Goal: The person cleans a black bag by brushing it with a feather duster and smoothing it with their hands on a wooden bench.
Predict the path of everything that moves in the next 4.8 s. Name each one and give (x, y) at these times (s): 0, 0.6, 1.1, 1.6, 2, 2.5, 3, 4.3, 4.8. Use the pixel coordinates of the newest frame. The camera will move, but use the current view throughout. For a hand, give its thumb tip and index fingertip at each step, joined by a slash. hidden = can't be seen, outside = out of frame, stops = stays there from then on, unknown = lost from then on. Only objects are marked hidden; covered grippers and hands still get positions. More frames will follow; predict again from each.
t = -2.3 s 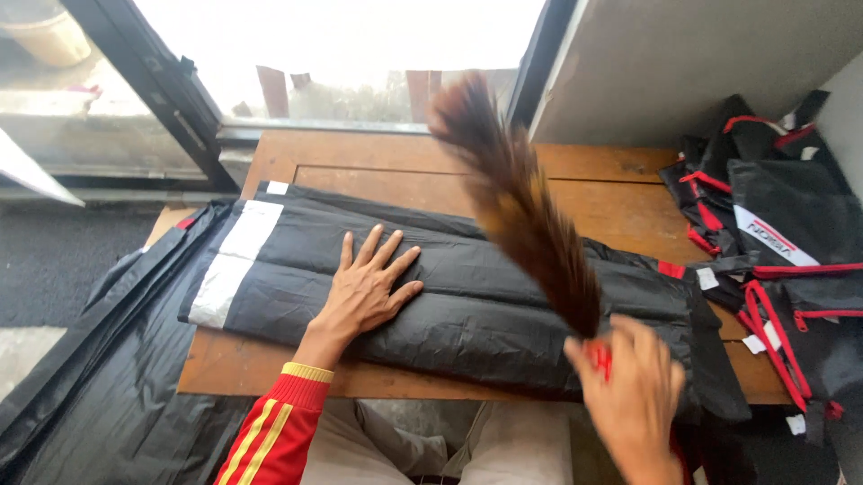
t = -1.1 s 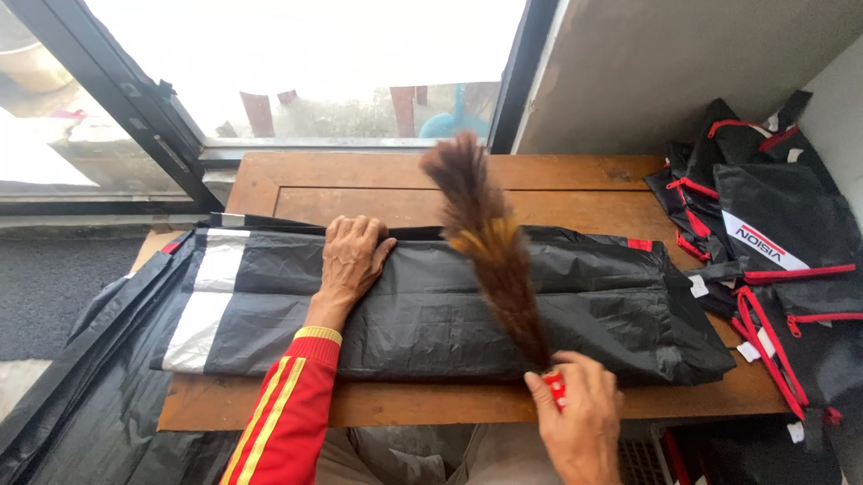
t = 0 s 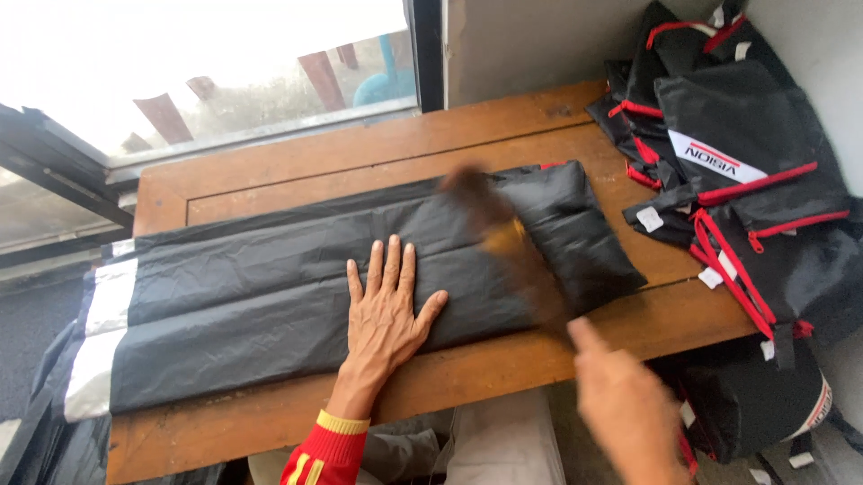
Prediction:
brown feather duster with red handle: (529, 276) (493, 285) (539, 260) (476, 279) (631, 206) (622, 208) stops
left hand: (443, 295)/(410, 243) (444, 294)/(410, 242) (445, 293)/(409, 242) (444, 293)/(409, 243) (420, 276)/(399, 240) (386, 254)/(361, 208) (380, 248)/(360, 206) (406, 273)/(396, 229) (265, 260)/(246, 230)
right hand: (580, 363)/(573, 324) (553, 366)/(535, 322) (562, 365)/(575, 321) (519, 360)/(520, 313) (632, 286)/(639, 249) (435, 252)/(436, 214) (446, 232)/(468, 196) (358, 248)/(383, 212) (330, 265)/(354, 218)

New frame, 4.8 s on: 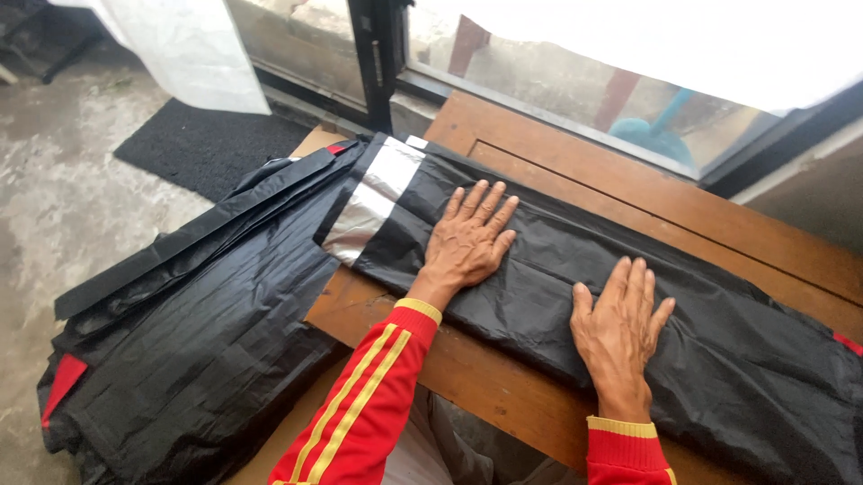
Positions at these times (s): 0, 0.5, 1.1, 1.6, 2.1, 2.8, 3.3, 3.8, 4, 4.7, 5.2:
brown feather duster with red handle: outside outside outside outside outside outside outside outside (716, 382) outside outside
left hand: (515, 235)/(517, 201) (482, 203)/(488, 173) (445, 230)/(446, 195) (544, 269)/(540, 228) (561, 292)/(559, 254) (556, 295)/(552, 252) (704, 428)/(717, 377) (729, 421)/(736, 365) (723, 412)/(752, 365) (728, 420)/(736, 361) (650, 366)/(661, 312)
right hand: (576, 283)/(623, 257) (525, 263)/(563, 242) (526, 266)/(564, 243) (535, 274)/(568, 240) (591, 294)/(619, 261) (720, 390)/(757, 359) (818, 459)/outside outside outside outside outside

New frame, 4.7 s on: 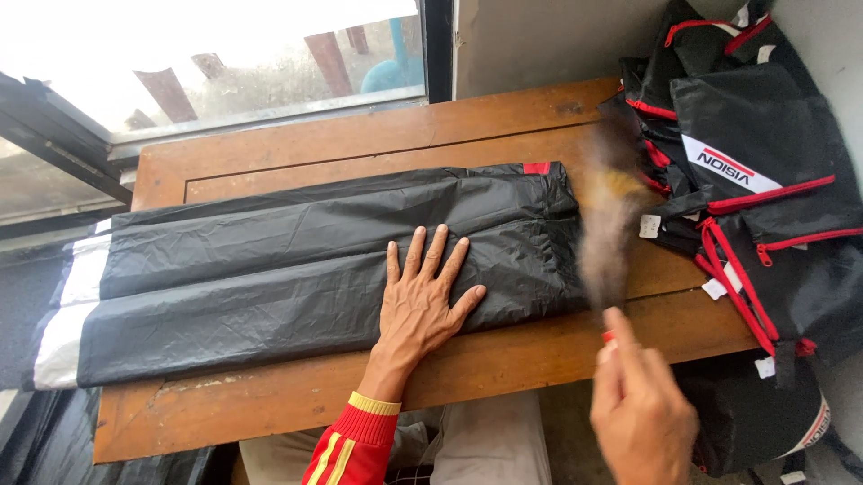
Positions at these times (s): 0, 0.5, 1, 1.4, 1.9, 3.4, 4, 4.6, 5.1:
brown feather duster with red handle: (605, 242) (593, 222) (533, 230) (560, 231) (421, 299) (304, 290) (231, 333) (146, 347) (306, 301)
folded black bag with silver stripe and red corner: (337, 269) (337, 269) (337, 269) (351, 265) (395, 261) stops
left hand: (481, 291)/(465, 240) (392, 294)/(377, 245) (358, 292)/(339, 250) (386, 291)/(364, 248) (341, 303)/(328, 272) (296, 416)/(286, 377) (202, 441)/(209, 431) (169, 444)/(170, 423) (306, 426)/(288, 390)
right hand: (603, 356)/(606, 315) (593, 359)/(604, 318) (530, 345)/(533, 300) (565, 343)/(570, 300) (489, 385)/(478, 349) (324, 424)/(336, 355) (328, 266)/(342, 226) (329, 266)/(340, 227) (388, 243)/(404, 183)

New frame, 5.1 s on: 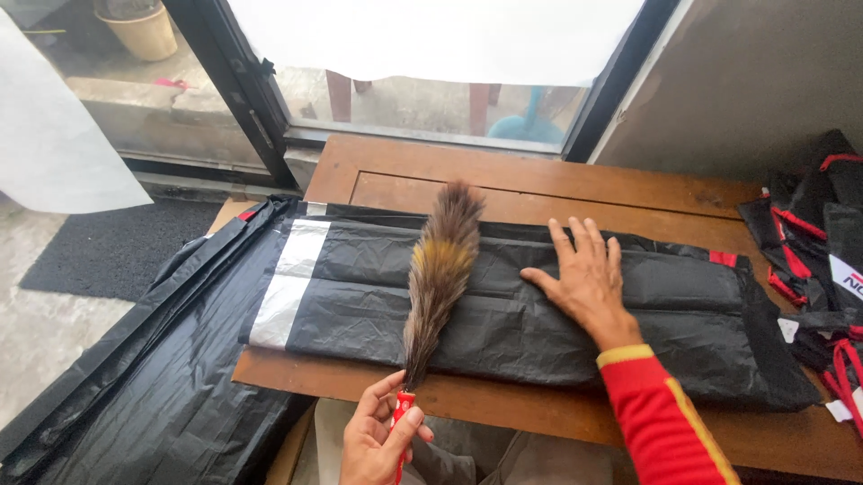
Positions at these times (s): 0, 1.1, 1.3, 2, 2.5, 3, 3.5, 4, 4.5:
brown feather duster with red handle: (431, 299) (421, 296) (434, 305) (518, 310) (598, 322) (766, 343) (624, 325) (604, 339) (673, 324)
folded black bag with silver stripe and red corner: (519, 303) (533, 201) (529, 255) (500, 293) stops
left hand: (416, 410)/(403, 372) (403, 473)/(383, 423) (418, 473)/(396, 430) (503, 437)/(499, 394) (577, 355)/(574, 305) (600, 351)/(602, 301) (594, 352)/(585, 317) (600, 350)/(593, 311) (519, 309)/(513, 266)
right hand: (524, 270)/(551, 222) (589, 208)/(584, 211) (556, 292)/(545, 290) (558, 399)/(536, 357) (607, 434)/(612, 391) (734, 450)/(741, 407) (663, 442)/(660, 394) (664, 430)/(668, 386) (667, 440)/(683, 395)

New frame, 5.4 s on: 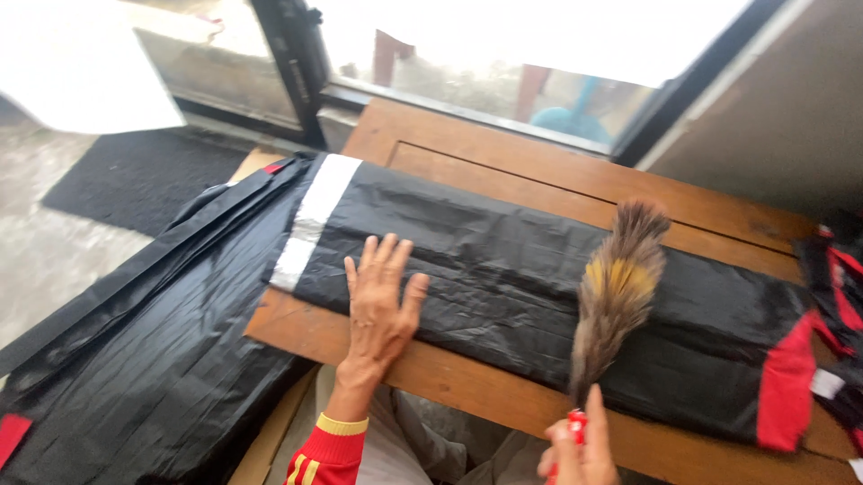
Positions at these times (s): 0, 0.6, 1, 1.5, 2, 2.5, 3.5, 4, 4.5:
brown feather duster with red handle: (604, 321) (403, 236) (402, 262) (276, 257) (467, 265) (502, 263) (505, 262) (539, 257) (526, 267)
left hand: (424, 281)/(411, 245) (347, 294)/(335, 265) (396, 380)/(389, 338) (269, 350)/(264, 320) (443, 374)/(445, 338) (528, 281)/(525, 231) (385, 179)/(373, 152) (504, 302)/(499, 253) (495, 301)/(494, 256)
right hand: (558, 429)/(591, 385) (396, 325)/(408, 288) (472, 255)/(493, 222) (476, 252)/(500, 218) (545, 248)/(545, 221) (511, 255)/(519, 225) (509, 253)/(515, 223) (540, 245)/(550, 219) (478, 388)/(500, 334)

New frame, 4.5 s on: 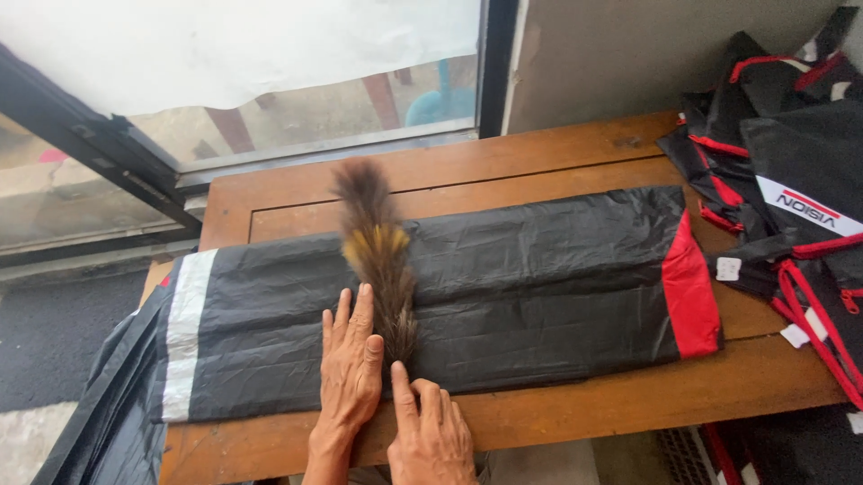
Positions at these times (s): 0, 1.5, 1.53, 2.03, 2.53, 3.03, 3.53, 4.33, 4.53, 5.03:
brown feather duster with red handle: (388, 294) (609, 282) (614, 285) (593, 320) outside (501, 389) (663, 359) (366, 436) (383, 425) (489, 402)
folded black bag with silver stripe and red corner: (438, 299) (438, 299) (438, 299) (438, 299) (438, 296) (421, 293) (427, 289) (428, 293) stops
left hand: (376, 339)/(367, 290) (471, 327)/(464, 301) (472, 329)/(467, 309) (420, 385)/(432, 378) (408, 388)/(416, 379) (389, 331)/(389, 341) (383, 324)/(388, 331) (392, 342)/(393, 344) (390, 347)/(391, 348) (408, 369)/(407, 364)
right hand: (409, 422)/(400, 365) (638, 400)/(641, 361) (636, 400)/(642, 362) (652, 433)/(643, 399) outside (608, 472)/(583, 432) (700, 459)/(696, 426) (393, 456)/(390, 431) (410, 467)/(411, 439) (547, 470)/(537, 433)

